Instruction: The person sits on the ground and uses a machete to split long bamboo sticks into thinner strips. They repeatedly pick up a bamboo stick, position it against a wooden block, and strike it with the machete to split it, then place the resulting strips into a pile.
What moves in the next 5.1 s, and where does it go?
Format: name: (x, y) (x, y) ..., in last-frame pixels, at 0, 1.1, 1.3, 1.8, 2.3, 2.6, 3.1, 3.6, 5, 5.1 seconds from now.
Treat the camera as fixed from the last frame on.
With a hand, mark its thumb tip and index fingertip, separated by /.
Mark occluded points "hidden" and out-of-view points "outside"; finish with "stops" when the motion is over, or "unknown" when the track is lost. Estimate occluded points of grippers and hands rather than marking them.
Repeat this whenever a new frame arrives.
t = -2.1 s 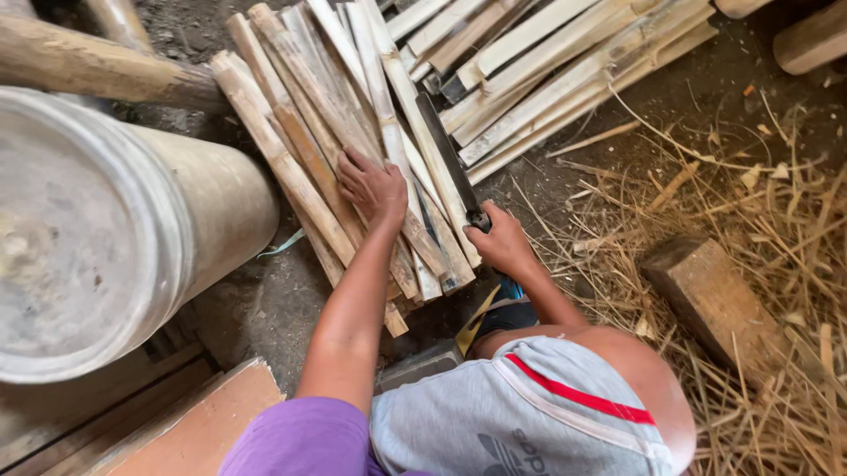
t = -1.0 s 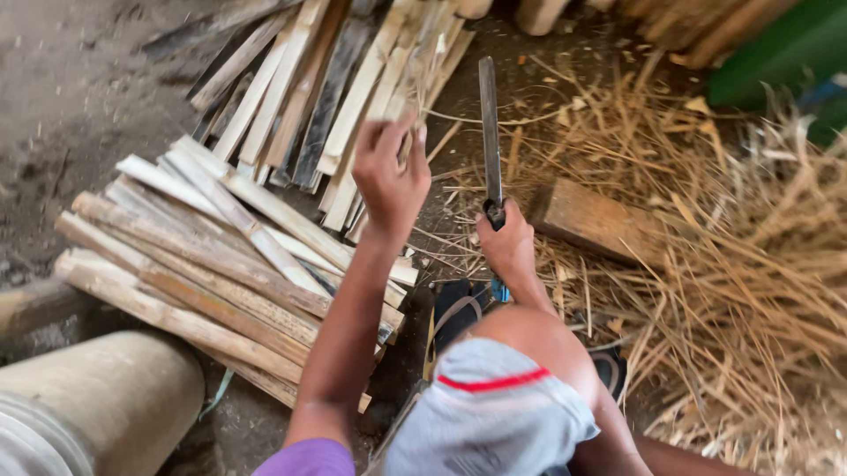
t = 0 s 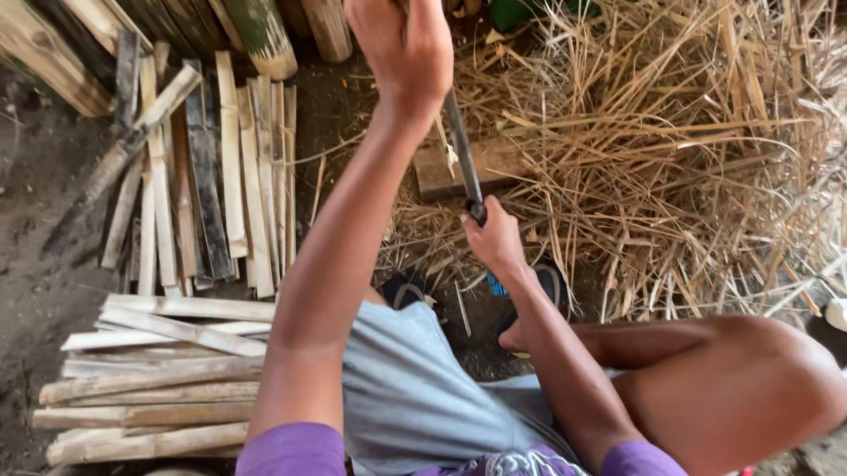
machete with dark blade: (464, 156) (448, 123) (453, 110) (438, 117) (422, 117) (454, 167) (463, 176) (454, 177) (432, 97) (431, 109)
bamboo strip with green patch at one end: (437, 119) (442, 90) (440, 101) (439, 94) (418, 77) (395, 71) (378, 62) (371, 60) (470, 92) (481, 90)
left hand: outside/(420, 11) (417, 50)/(408, 48) (413, 52)/(407, 51) (415, 60)/(406, 57) (363, 7)/(360, 12) (323, 6)/(345, 5) outside outside (421, 10)/(433, 69) (431, 2)/(441, 61)
right hand: (461, 209)/(474, 207) (465, 217)/(479, 200) (473, 220)/(488, 212) (468, 222)/(485, 207) (461, 222)/(476, 204) (464, 224)/(477, 209) (468, 221)/(483, 199) (463, 226)/(476, 203) (453, 214)/(467, 199) (459, 205)/(476, 189)

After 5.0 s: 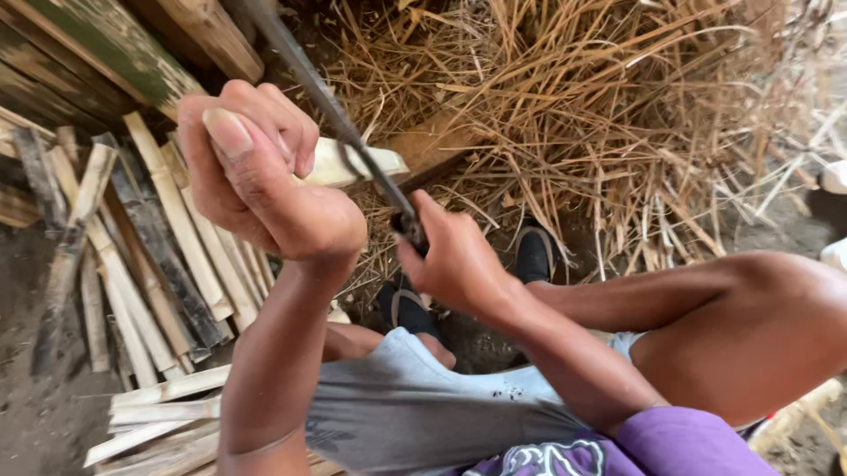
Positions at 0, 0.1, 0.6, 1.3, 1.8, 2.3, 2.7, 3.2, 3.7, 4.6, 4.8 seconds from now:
machete with dark blade: (341, 126) (349, 134) (342, 137) (422, 174) (487, 159) (366, 130) (377, 128) (402, 146) (400, 143) (408, 149) (387, 146)
bamboo strip with green patch at one end: (324, 161) (333, 157) (293, 138) (264, 155) (255, 98) (322, 139) (313, 140) (272, 142) (252, 143) stops
left hand: (212, 109)/(275, 148) (215, 100)/(279, 138) (131, 105)/(199, 133) (61, 114)/(135, 121) (68, 79)/(168, 8) (213, 77)/(273, 135) (179, 87)/(249, 142) (107, 83)/(183, 130) (68, 93)/(144, 139) (82, 93)/(161, 138) (76, 87)/(156, 134)
right hand: (404, 238)/(415, 217) (411, 222)/(424, 199) (415, 233)/(424, 210) (439, 214)/(452, 190) (481, 205)/(494, 194) (442, 234)/(457, 218) (428, 234)/(442, 217) (440, 216)/(447, 196) (444, 209)/(450, 185) stops

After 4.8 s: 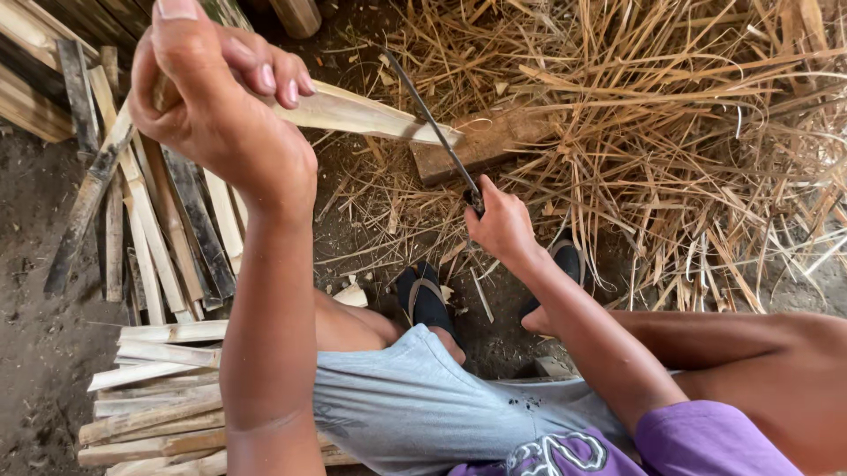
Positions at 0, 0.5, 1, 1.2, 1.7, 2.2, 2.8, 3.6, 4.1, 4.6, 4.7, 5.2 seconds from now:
machete with dark blade: (437, 132) (385, 121) (474, 153) (466, 153) (454, 135) (432, 119) (476, 171) (437, 125) (449, 142) (448, 138) (457, 156) (504, 185)
bamboo strip with green patch at one end: (331, 110) (336, 104) (333, 100) (348, 96) (380, 80) (375, 77) (349, 73) (376, 97) (355, 95) (348, 75) (360, 91) (456, 155)
left hand: (174, 24)/(239, 87) (182, 36)/(249, 53) (187, 35)/(264, 57) (189, 13)/(262, 47) (353, 8)/(323, 5) (335, 15)/outside outside (340, 14)/outside outside outside outside (392, 66)/(402, 92)
right hand: (478, 210)/(491, 181) (443, 220)/(453, 205) (486, 217)/(499, 206) (479, 222)/(497, 200) (483, 228)/(495, 221) (466, 216)/(475, 202) (482, 218)/(497, 199) (461, 221)/(472, 206) (470, 211)/(480, 203) (466, 202)/(481, 177) (470, 206)/(488, 175) (510, 229)/(520, 224)

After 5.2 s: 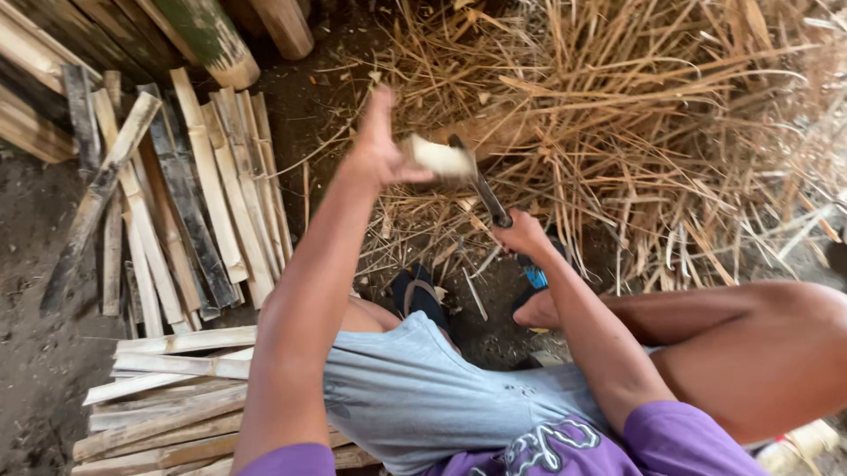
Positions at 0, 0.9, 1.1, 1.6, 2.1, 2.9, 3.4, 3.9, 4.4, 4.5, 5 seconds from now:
machete with dark blade: (483, 188) (471, 178) (398, 138) (385, 143) (368, 145) (410, 145) (372, 141) (438, 165) (448, 166) (459, 176) (390, 131)
bamboo strip with green patch at one end: (437, 157) (328, 75) (335, 85) (316, 87) (297, 86) (313, 89) (312, 95) (315, 82) (310, 70) (316, 78) (361, 93)
left hand: (375, 76)/(385, 102) (296, 21)/(304, 32) (243, 21)/(281, 54) (202, 28)/(251, 59) (182, 28)/(238, 61) (213, 21)/(254, 60) (218, 36)/(260, 77) (203, 23)/(255, 56) (214, 24)/(253, 20) (207, 15)/(245, 0) (292, 25)/(323, 70)
right hand: (491, 229)/(500, 225) (474, 234)/(489, 227) (436, 223)/(449, 217) (437, 211)/(446, 198) (432, 219)/(443, 198) (441, 218)/(447, 200) (428, 217)/(440, 194) (443, 207)/(461, 185) (457, 228)/(474, 203) (460, 225)/(475, 206) (435, 223)/(449, 211)

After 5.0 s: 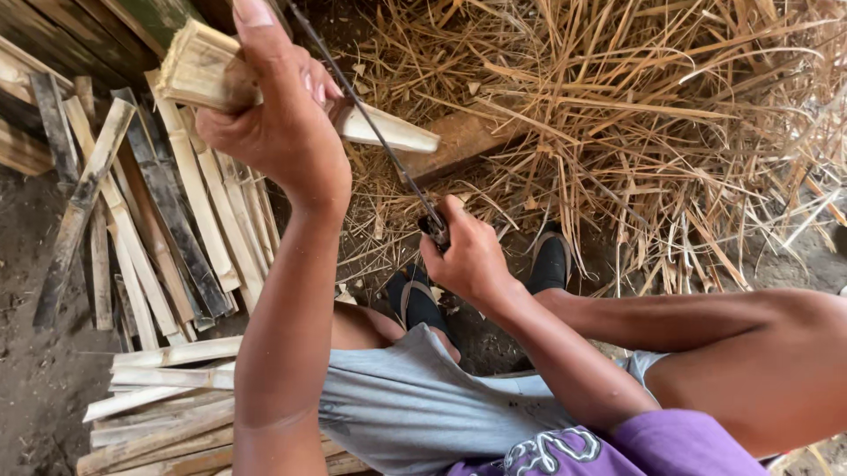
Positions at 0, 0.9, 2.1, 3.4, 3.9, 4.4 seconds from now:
machete with dark blade: (381, 139) (452, 166) (415, 133) (437, 162) (438, 160) (345, 189)
bamboo strip with green patch at one end: (341, 116) (294, 114) (339, 94) (329, 109) (346, 99) (197, 214)
left hand: (258, 48)/(298, 92) (211, 26)/(246, 71) (330, 34)/(293, 24) (282, 25)/outside (350, 31)/(318, 29) (72, 127)/(25, 172)
right hand: (432, 233)/(446, 220) (468, 226)/(479, 205) (451, 229)/(463, 220) (447, 220)/(460, 208) (454, 220)/(465, 218) (382, 247)/(388, 240)

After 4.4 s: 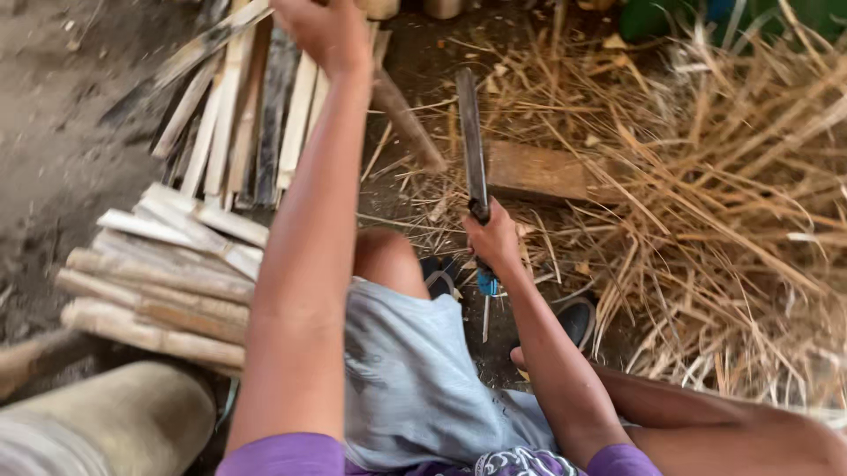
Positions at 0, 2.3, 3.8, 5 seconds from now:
machete with dark blade: (472, 152) (576, 160) (595, 164) (575, 199)
bamboo strip with green patch at one end: (384, 93) (216, 260) stops
pale bamboo strip: hidden (585, 111) (630, 115) (587, 85)
left hand: outside outside/(593, 27) (625, 29)/(611, 27) outside
right hand: (469, 220)/(476, 218) (547, 237)/(565, 238) (576, 242)/(594, 240) (558, 231)/(578, 217)

